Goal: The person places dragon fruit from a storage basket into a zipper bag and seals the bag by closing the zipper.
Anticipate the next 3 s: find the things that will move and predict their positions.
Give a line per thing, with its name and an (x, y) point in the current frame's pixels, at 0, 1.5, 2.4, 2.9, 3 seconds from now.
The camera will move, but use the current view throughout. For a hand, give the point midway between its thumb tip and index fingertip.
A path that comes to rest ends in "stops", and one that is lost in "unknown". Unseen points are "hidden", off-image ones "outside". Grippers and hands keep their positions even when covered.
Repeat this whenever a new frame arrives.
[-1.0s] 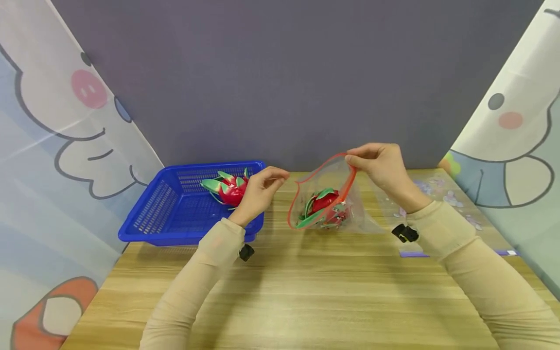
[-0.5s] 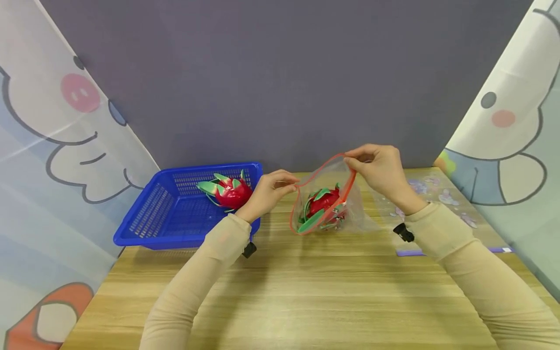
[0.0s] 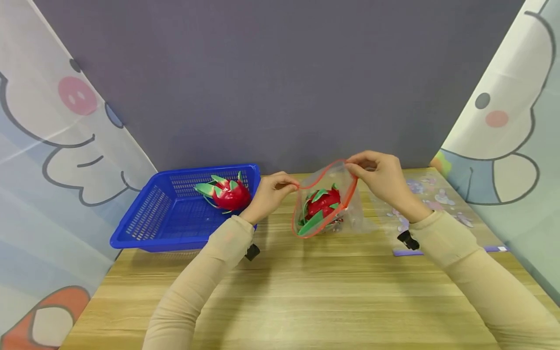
red-zipper plastic bag: (330, 201) (326, 191) (322, 185) (320, 181) hidden
left hand: (298, 186) (294, 178) (283, 168) (269, 150) unknown
right hand: (349, 164) (344, 196) (360, 179) (380, 149) unknown

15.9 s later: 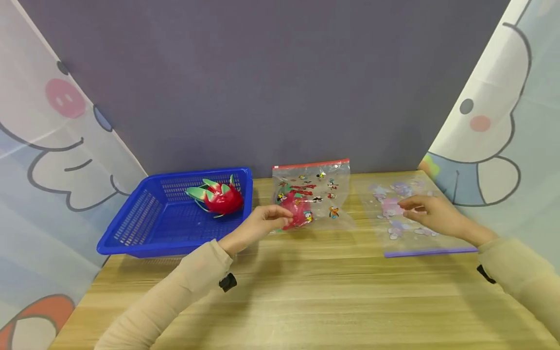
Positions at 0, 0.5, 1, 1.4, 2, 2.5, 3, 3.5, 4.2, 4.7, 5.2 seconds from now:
purple-zipper plastic bag: (411, 214) (411, 214) (411, 214) (416, 211) (415, 207) (423, 219) (411, 223) (382, 231) (343, 241) (346, 238) (345, 219)
left hand: (289, 219) (288, 226) (288, 233) (285, 237) (287, 241) (286, 241) (289, 240) (313, 229) (314, 209) (310, 208) (298, 211)
right hand: (406, 212) (425, 246) (433, 255) (434, 254) (437, 235) (439, 219) (409, 205) (371, 201) (314, 209) (321, 207) (351, 196)

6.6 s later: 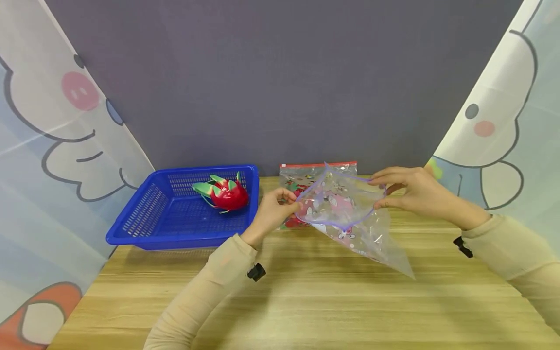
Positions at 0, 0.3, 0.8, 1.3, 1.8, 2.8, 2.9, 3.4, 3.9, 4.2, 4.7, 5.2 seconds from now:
left hand: (298, 205) (297, 204) (296, 206) (296, 206) (293, 207) (261, 221) (261, 222) (255, 214) (222, 177) (214, 179) (221, 190) (227, 198)
right hand: (377, 198) (373, 194) (369, 189) (369, 184) stops

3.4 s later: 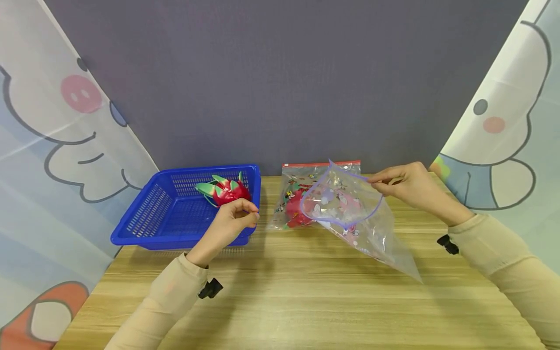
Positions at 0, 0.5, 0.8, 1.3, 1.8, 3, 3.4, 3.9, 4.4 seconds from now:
left hand: (256, 215) (223, 178) (215, 180) (223, 190) (229, 199) (228, 199) (231, 193) (231, 187) (233, 189)

